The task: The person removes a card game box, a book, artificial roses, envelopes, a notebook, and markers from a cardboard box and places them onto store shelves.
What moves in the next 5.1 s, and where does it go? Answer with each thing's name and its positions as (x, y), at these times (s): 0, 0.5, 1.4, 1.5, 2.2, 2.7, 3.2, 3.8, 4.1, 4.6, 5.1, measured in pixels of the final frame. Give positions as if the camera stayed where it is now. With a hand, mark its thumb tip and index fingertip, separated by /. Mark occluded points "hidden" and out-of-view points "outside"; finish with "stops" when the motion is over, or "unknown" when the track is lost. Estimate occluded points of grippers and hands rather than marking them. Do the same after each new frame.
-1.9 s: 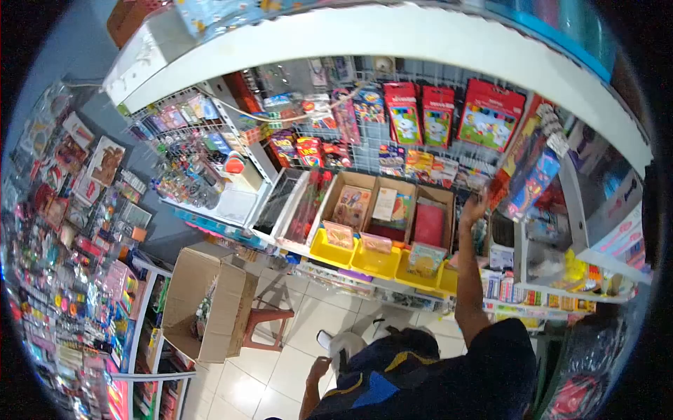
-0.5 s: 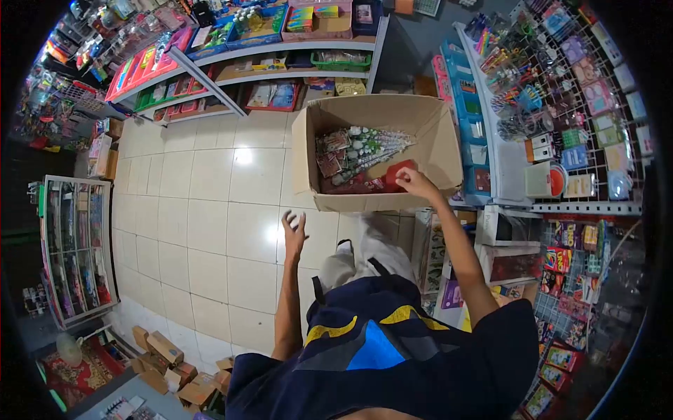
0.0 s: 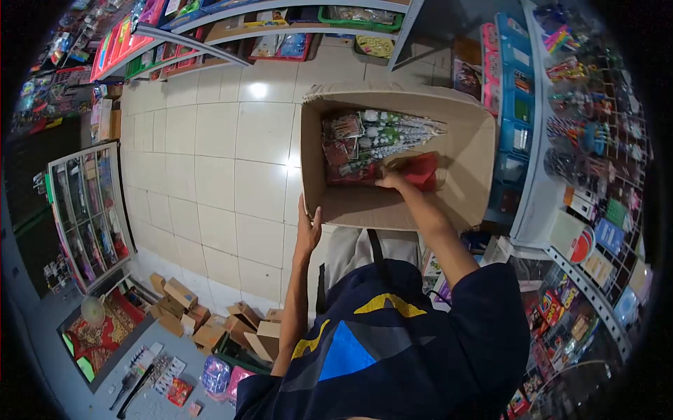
red plaid Campus notebook pack: (355, 174) (351, 181) (357, 184) (360, 191) (347, 281) (302, 253) (306, 263) (286, 247) (269, 271) (251, 271) (295, 294)
red cloth: (420, 170) (420, 170) (420, 170) (420, 170) (420, 170) (420, 170) (420, 176) (409, 247) (312, 254) (321, 253) (369, 253)
left hand: (320, 208)/(304, 191) (319, 209)/(306, 192) (314, 210)/(303, 193) (315, 211)/(303, 194) (312, 268)/(328, 247) (274, 272)/(287, 255) (279, 285)/(281, 265) (259, 278)/(260, 253) (283, 293)/(271, 267) (241, 301)/(250, 270) (263, 299)/(272, 279)
right hand: (375, 184)/(384, 164) (363, 174)/(375, 165) (373, 180)/(373, 180) (379, 187)/(379, 188) (369, 329)/(377, 306) (407, 185)/(411, 182) (428, 173)/(434, 168) (420, 296)/(418, 265) (294, 313)/(295, 298) (321, 327)/(309, 327) (327, 337)/(325, 334)

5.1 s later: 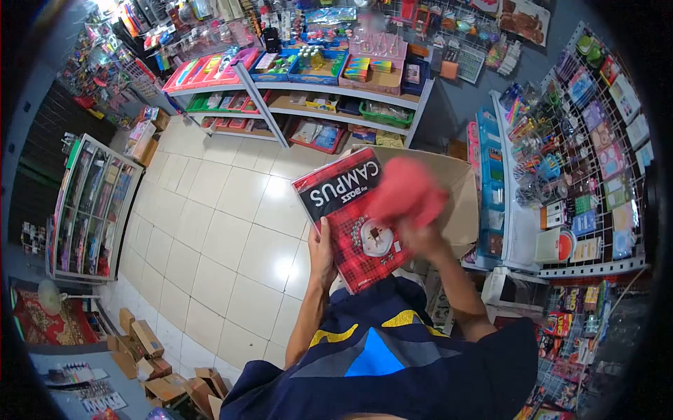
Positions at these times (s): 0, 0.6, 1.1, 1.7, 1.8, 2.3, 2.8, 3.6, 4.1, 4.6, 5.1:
red plaid Campus notebook pack: (352, 218) (354, 221) (356, 219) (369, 211) (376, 208) (396, 262) (398, 350) (421, 389) (429, 381) (437, 377) (440, 377)
red cloth: (406, 193) (398, 160) (415, 243) (465, 247) stops
left hand: (324, 220)/(332, 213) (308, 230)/(323, 216) (309, 226)/(321, 214) (322, 217)/(333, 206) (328, 213)/(339, 202) (322, 247)/(351, 244) (380, 317)/(385, 314) (394, 376)/(393, 366) (351, 358)/(345, 356) (356, 365)/(351, 363) (344, 354)/(340, 352)
right hand: (390, 212)/(395, 187) (411, 155)/(393, 155) (446, 217)/(429, 215) (446, 225)/(448, 220) (430, 233)/(423, 226) (407, 294)/(422, 281) (433, 381)/(428, 358) (425, 399)/(426, 396) (442, 388)/(443, 389) (427, 374)/(445, 372) (417, 374)/(435, 373)

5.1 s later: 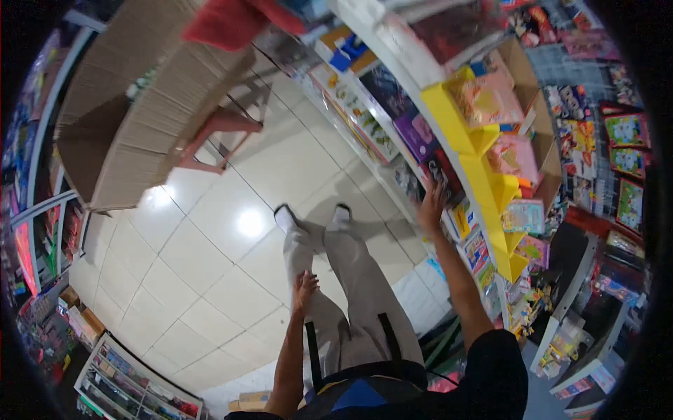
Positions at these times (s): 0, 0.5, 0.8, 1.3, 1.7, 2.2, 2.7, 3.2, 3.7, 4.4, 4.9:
red cloth: (233, 21) (233, 21) (233, 21) (221, 40) (210, 62) (229, 60) stops
wrapped red artificial rose: hidden hidden hidden (113, 74) (113, 74) (113, 74) (92, 104) hidden hidden hidden (514, 5)
left hand: (307, 274)/(308, 271) (197, 289)/(203, 284) (114, 267)/(128, 262) (101, 187)/(105, 194) (96, 206)/(100, 216) (98, 206)/(111, 227) (101, 204)/(112, 218) (37, 167)/(23, 175) (96, 60)/(108, 54) (445, 8)/outside outside
right hand: (410, 199)/(428, 177) (314, 243)/(320, 215) (265, 116)/(285, 90) (203, 19)/outside (154, 22)/(190, 3) (174, 112)/(178, 111) (167, 113)/(168, 113) (49, 77)/(60, 68) outside (504, 44)/(496, 45) (464, 29)/(463, 36)

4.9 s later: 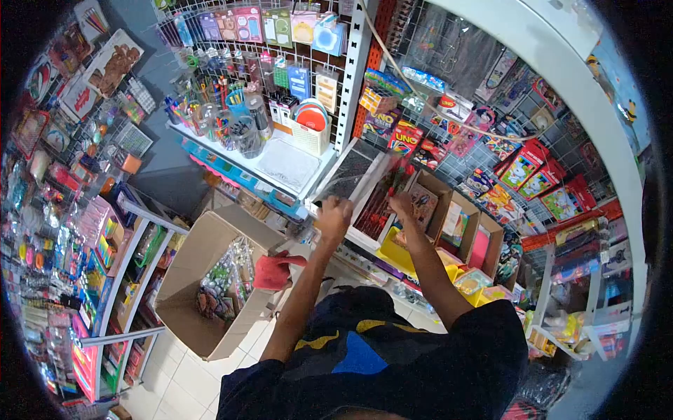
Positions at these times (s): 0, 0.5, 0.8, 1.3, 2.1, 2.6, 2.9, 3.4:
bunch of wrapped white artificial roses: (238, 285) (238, 285) (238, 285) (238, 285) (238, 285) (238, 285) (230, 290) (204, 285)
left hand: (351, 208)/(349, 203) (377, 258)/(385, 241) (352, 271)/(354, 253) (230, 325)/(218, 318) (227, 335)/(227, 333) (220, 335)/(219, 325) (218, 335)/(219, 326) (224, 326)/(222, 322)
right hand: (388, 193)/(390, 195) (387, 190)/(397, 177) (388, 199)/(398, 195) (313, 216)/(316, 203) (251, 274)/(257, 271) (246, 265)/(257, 258) (241, 273)/(252, 268) (225, 272)/(229, 272)

